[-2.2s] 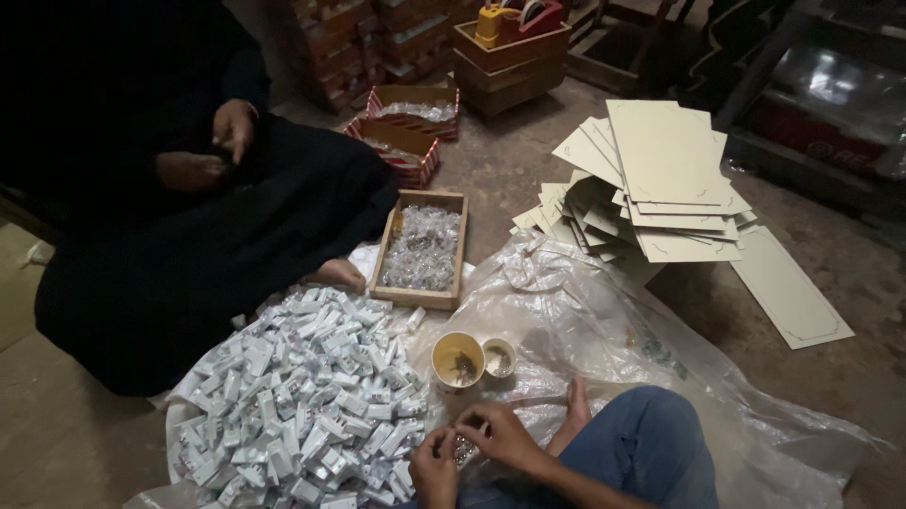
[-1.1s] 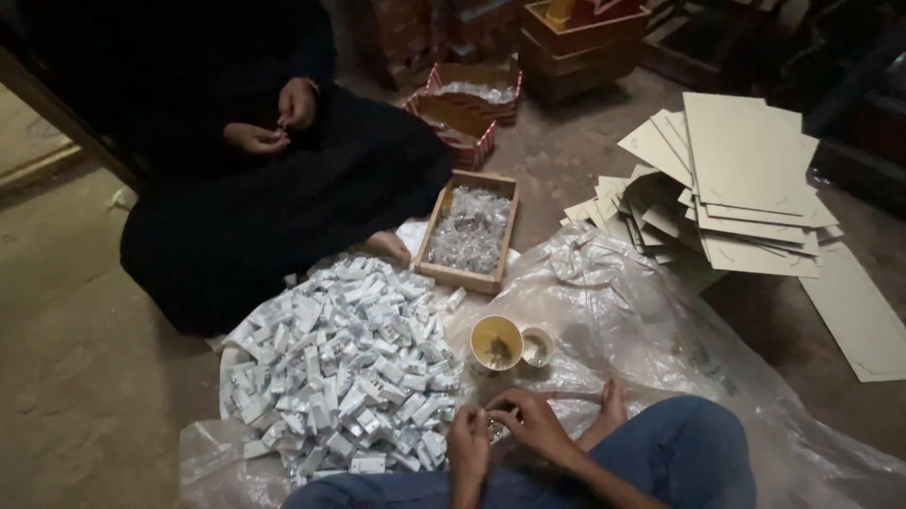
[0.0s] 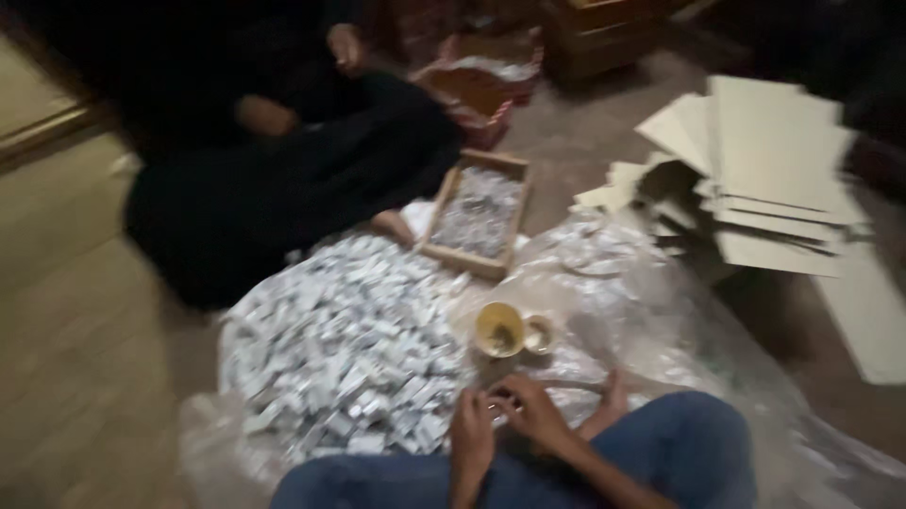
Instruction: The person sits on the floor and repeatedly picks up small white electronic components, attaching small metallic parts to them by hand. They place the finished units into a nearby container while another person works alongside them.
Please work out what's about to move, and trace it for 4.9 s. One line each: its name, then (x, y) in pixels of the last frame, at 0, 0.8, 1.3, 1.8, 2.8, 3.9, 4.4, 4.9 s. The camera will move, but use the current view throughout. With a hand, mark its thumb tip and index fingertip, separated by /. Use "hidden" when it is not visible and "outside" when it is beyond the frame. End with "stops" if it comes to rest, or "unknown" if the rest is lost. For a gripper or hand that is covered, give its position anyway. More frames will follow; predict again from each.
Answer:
small metal part: (488, 400) (481, 392) (485, 369) (489, 343) hidden hidden hidden hidden
left hand: (479, 395)/(480, 399) (476, 387)/(476, 392) (460, 382)/(469, 408) (486, 351)/(483, 347) (478, 400)/(472, 394) (489, 414)/(488, 412) (483, 402)/(482, 410) (471, 395)/(468, 395)
right hand: (492, 401)/(490, 392) (491, 397)/(491, 386) (494, 391)/(495, 381) (546, 326)/(553, 324) (517, 416)/(513, 413) (501, 411)/(496, 413) (494, 412)/(491, 404) (477, 417)/(478, 403)

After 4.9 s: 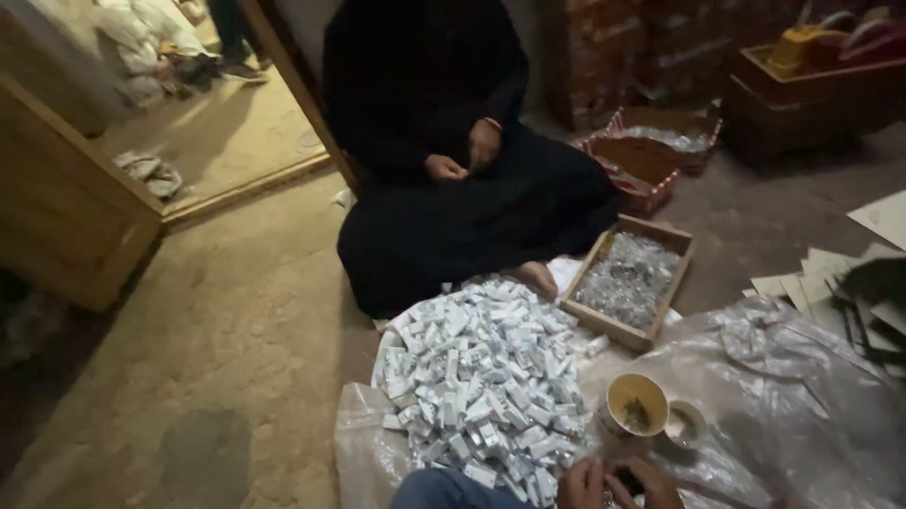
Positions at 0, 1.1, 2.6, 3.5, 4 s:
small metal part: hidden hidden (599, 450) (652, 390) hidden
left hand: (601, 451)/(597, 451) (706, 460)/(703, 465) (587, 445)/(598, 466) (648, 388)/(637, 382) (600, 453)/(592, 454)
right hand: (605, 478)/(608, 462) (667, 479)/(668, 470) (610, 456)/(614, 443) (690, 399)/(694, 387) (650, 460)/(654, 448)

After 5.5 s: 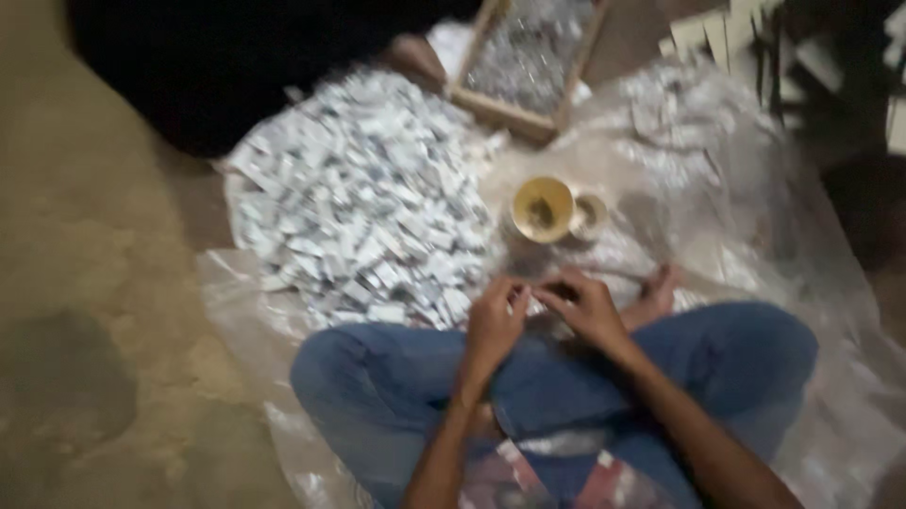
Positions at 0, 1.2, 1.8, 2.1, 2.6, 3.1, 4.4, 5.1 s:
small metal part: (531, 288) (532, 285) (541, 283) (546, 281) (546, 278) (542, 283) hidden hidden
left hand: (526, 289)/(522, 285) (529, 287)/(525, 286) (537, 286)/(529, 287) (537, 287)/(530, 287) (537, 285)/(531, 285) (536, 287)/(532, 288) (551, 266)/(543, 273) (543, 249)/(540, 237)
right hand: (540, 295)/(539, 285) (540, 287)/(539, 278) (544, 282)/(546, 256) (553, 277)/(551, 258) (559, 277)/(557, 264) (550, 284)/(546, 277) (516, 282)/(521, 277) (608, 236)/(621, 229)

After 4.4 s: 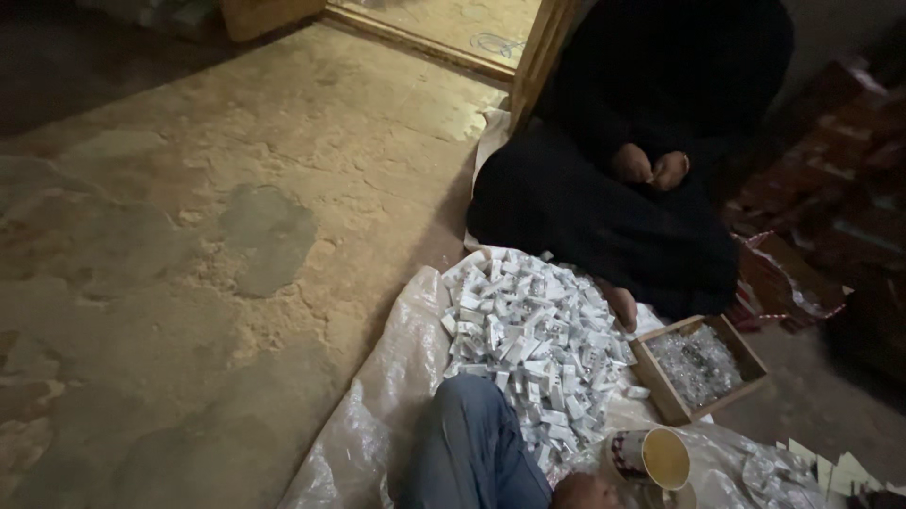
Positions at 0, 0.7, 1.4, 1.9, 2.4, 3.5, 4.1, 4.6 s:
left hand: (626, 489)/(609, 490) (638, 468)/(641, 459) (576, 452)/(570, 442) (584, 470)/(579, 464) outside/(603, 506) (599, 508)/(594, 508) stops
right hand: (571, 477)/(574, 479) outside outside/(625, 499) outside/(603, 500) outside outside outside outside

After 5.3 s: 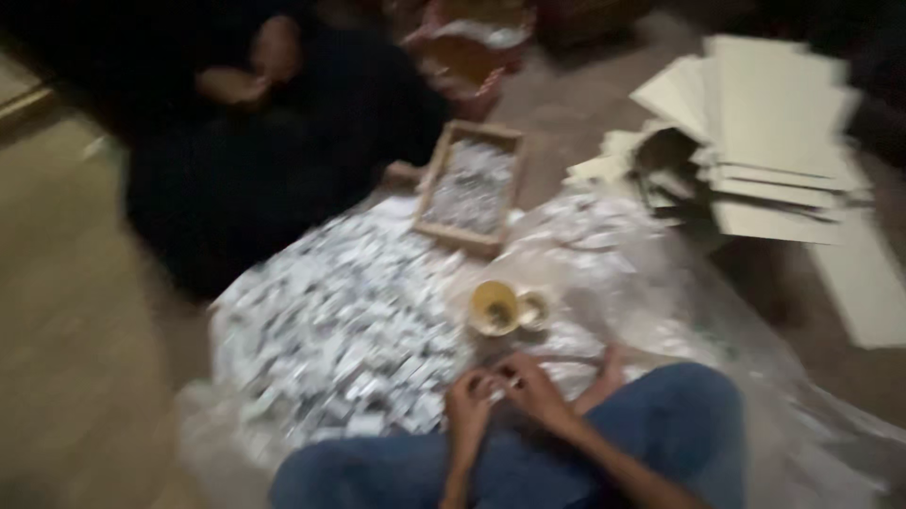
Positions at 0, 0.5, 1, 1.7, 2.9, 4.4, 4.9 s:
small metal part: (491, 379) (491, 379) (486, 373) (479, 365) (482, 367) hidden hidden
left hand: (487, 382)/(487, 381) (485, 380)/(484, 379) (476, 374)/(473, 378) (474, 369)/(472, 365) (473, 371)/(473, 367) (463, 345)/(460, 342) (448, 353)/(436, 343)
right hand: (497, 383)/(497, 371) (495, 382)/(496, 374) (496, 381)/(491, 364) (490, 361)/(488, 352) (495, 361)/(491, 350) (517, 317)/(528, 313) (529, 321)/(531, 317)

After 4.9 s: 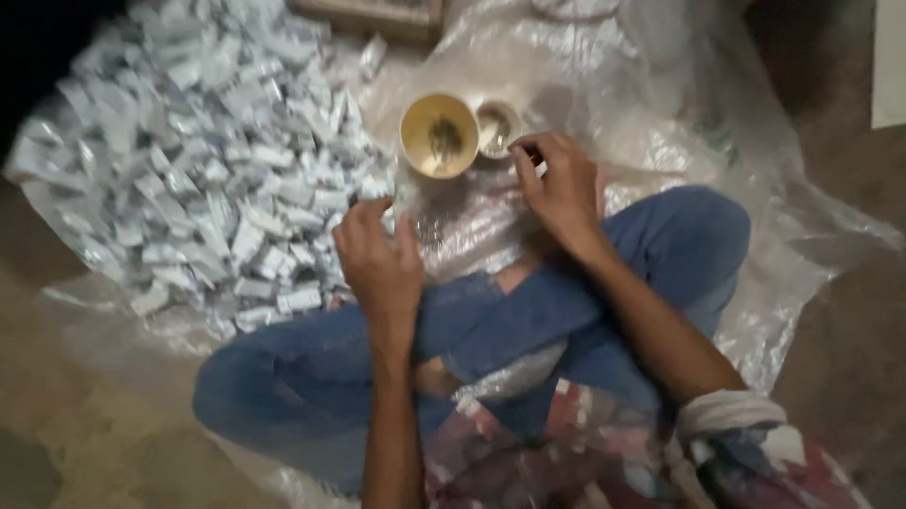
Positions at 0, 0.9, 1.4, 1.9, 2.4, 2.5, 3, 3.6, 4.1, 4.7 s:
small metal part: hidden (443, 231) (437, 228) (433, 230) (429, 218) (433, 225) (428, 223) (423, 219) (428, 227) (429, 218)
left hand: (408, 213)/(389, 201) (439, 241)/(428, 226) (431, 227)/(430, 224) (422, 227)/(429, 229) (424, 221)/(435, 240) (425, 223)/(434, 235) (424, 221)/(431, 233) (423, 222)/(428, 237) (422, 223)/(431, 236) (426, 216)/(427, 229)
right hand: (518, 153)/(519, 147) (459, 226)/(462, 214) (446, 233)/(444, 217) (444, 238)/(440, 223) (455, 227)/(449, 209) (444, 232)/(441, 222) (438, 233)/(438, 219) (455, 214)/(453, 193) (440, 237)/(436, 222) (490, 171)/(495, 155)

